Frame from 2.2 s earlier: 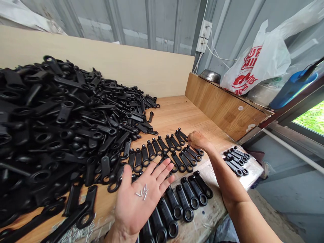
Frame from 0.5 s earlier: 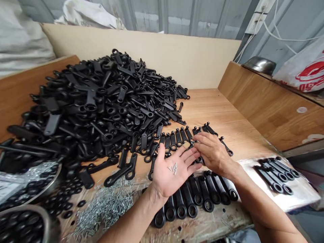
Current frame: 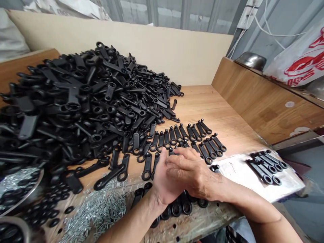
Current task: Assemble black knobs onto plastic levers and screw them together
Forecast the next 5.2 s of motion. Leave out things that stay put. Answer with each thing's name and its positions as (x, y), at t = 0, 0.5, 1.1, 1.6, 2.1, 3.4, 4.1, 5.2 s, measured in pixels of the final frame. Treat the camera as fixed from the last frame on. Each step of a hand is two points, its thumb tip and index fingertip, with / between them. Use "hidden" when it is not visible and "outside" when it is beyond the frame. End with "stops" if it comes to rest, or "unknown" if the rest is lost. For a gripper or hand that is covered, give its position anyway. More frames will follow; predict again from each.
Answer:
handful of small silver screws: (170, 171) (175, 173) (165, 166) (163, 165) (171, 187) hidden (166, 233) (157, 228)
left hand: (167, 150)/(190, 151) (168, 149)/(188, 149) (154, 140)/(179, 140) (151, 140)/(176, 138) (156, 152)/(189, 147) (168, 211)/(193, 228) (160, 192)/(187, 196) (149, 188)/(176, 189)
right hand: (181, 179)/(169, 175) (186, 169)/(183, 167) (209, 138)/(208, 139) (207, 137)/(207, 137) (231, 196)/(222, 194) outside (212, 173)/(208, 175) (209, 170)/(205, 168)

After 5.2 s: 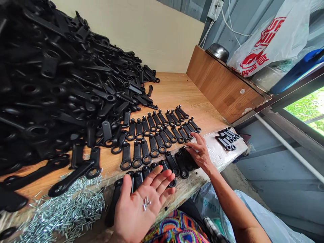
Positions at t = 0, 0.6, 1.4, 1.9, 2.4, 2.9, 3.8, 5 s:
handful of small silver screws: (146, 203) (140, 205) (138, 202) (137, 198) (134, 200) (138, 198) hidden (125, 202)
left hand: (132, 173)/(161, 166) (119, 178)/(152, 167) (115, 180)/(149, 163) (106, 181)/(144, 160) (106, 181)/(144, 160) (108, 181)/(146, 161) (111, 184)/(145, 172) (97, 184)/(136, 161)
right hand: (188, 147)/(185, 146) (152, 202)/(145, 205) (141, 205)/(142, 205) (184, 148)/(184, 152) (181, 151)/(182, 155) (141, 205)/(138, 206) (138, 200)/(139, 195) (169, 150)/(169, 153)

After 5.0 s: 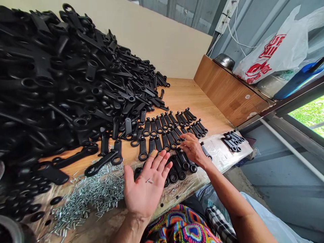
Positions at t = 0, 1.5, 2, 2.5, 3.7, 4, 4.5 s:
handful of small silver screws: (149, 181) (142, 179) (122, 175) (127, 179) (111, 175) (105, 173) (119, 177)
left hand: (128, 164)/(156, 150) (121, 161)/(150, 147) (97, 159)/(134, 144) (100, 163)/(138, 145) (76, 164)/(121, 144) (73, 164)/(117, 143) (90, 162)/(129, 144)

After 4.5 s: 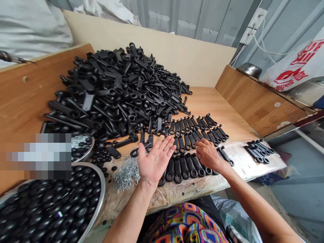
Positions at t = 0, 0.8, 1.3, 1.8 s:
left hand: (142, 143)/(163, 135) (147, 143)/(169, 138) (152, 144)/(172, 141) (154, 143)/(171, 142)
right hand: (197, 152)/(197, 154) (182, 153)/(182, 156) (166, 168)/(167, 168) (178, 156)/(176, 158)

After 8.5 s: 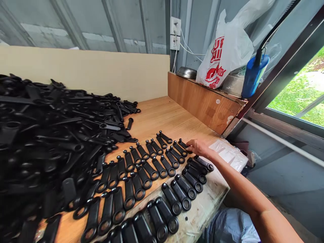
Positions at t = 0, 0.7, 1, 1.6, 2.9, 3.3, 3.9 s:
right hand: (188, 148)/(188, 150) outside outside outside (182, 138)/(182, 139) (181, 140)/(181, 140) (176, 142)/(176, 143)

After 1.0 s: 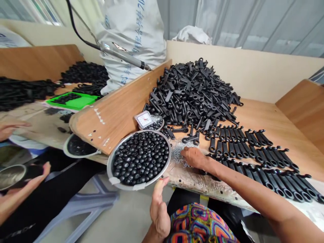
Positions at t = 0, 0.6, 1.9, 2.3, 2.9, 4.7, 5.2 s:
second handful of small silver screws: hidden (188, 155) hidden hidden (223, 155) hidden (235, 161)
left hand: (159, 204)/(160, 181) (162, 172)/(176, 165) unknown
right hand: (187, 156)/(184, 157) (189, 152)/(189, 155) (302, 146)/(300, 147) (287, 147)/(288, 148) (293, 144)/(292, 145) (315, 170)/(311, 173) (323, 167)/(316, 169)

